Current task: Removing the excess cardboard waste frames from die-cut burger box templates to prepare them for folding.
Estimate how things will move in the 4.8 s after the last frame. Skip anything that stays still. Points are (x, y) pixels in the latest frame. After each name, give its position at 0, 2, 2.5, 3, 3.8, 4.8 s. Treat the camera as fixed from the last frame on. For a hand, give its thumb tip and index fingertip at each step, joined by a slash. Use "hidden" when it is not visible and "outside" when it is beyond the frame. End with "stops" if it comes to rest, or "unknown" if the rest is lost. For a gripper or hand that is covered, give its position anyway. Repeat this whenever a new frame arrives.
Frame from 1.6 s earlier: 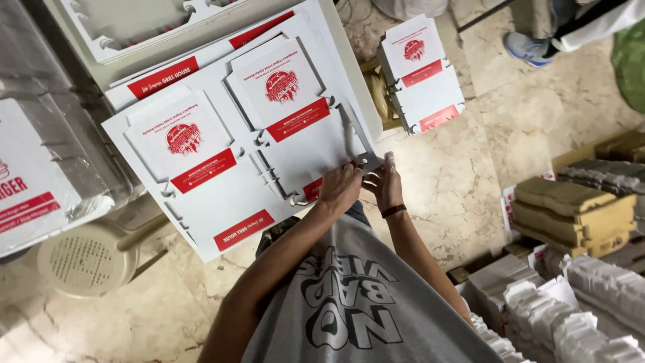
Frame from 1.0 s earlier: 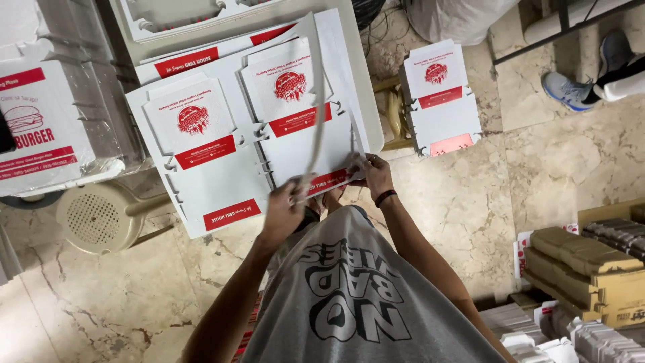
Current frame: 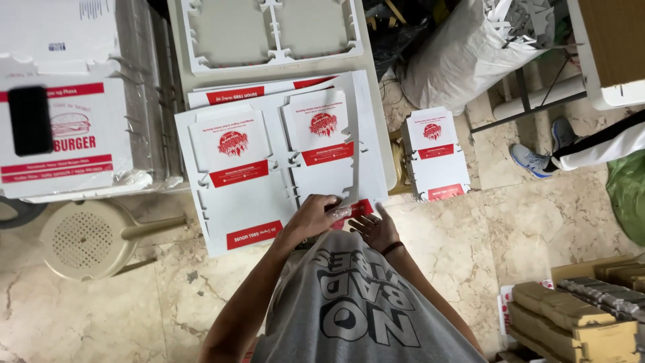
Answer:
white and red die-cut burger box template: (328, 154) (429, 165) (427, 166) (434, 149) stops
right hand: (378, 202)/(369, 215) (452, 145)/(463, 145) (440, 133)/(454, 126) (427, 154)/(430, 154) (296, 216)/(295, 215) (289, 226)/(292, 223)

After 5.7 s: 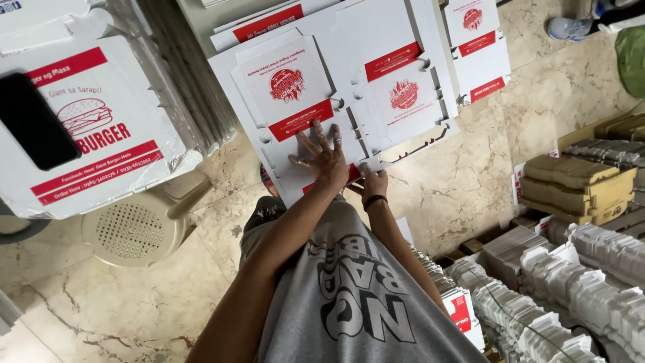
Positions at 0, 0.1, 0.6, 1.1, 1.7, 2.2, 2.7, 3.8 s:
left hand: (344, 166)/(334, 127) (342, 164)/(334, 127) (351, 165)/(336, 128) (359, 171)/(340, 125) (359, 163)/(347, 117) (337, 161)/(337, 123) (319, 172)/(330, 165) (339, 177)/(340, 158)
right hand: (364, 162)/(370, 164) (362, 163)/(369, 167) (372, 166)/(368, 170) (365, 165)/(363, 177) (358, 159)/(358, 175) (357, 167)/(354, 172) (339, 176)/(339, 192) (371, 154)/(373, 164)

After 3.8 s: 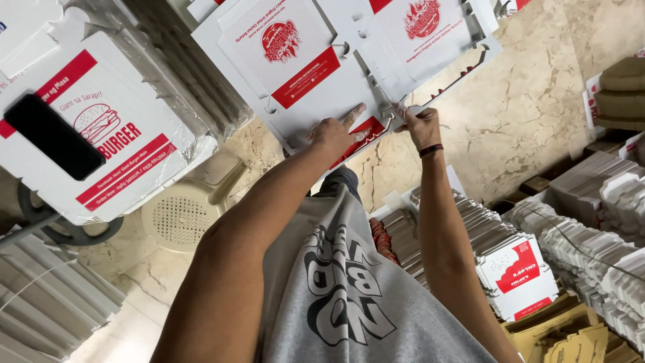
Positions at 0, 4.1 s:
printed die-cut cardboard sheet with waste frame: (353, 46) (358, 27)
left hand: (362, 140)/(360, 118) (325, 131)/(344, 114)
right hand: (396, 107)/(400, 118) (330, 164)/(323, 153)

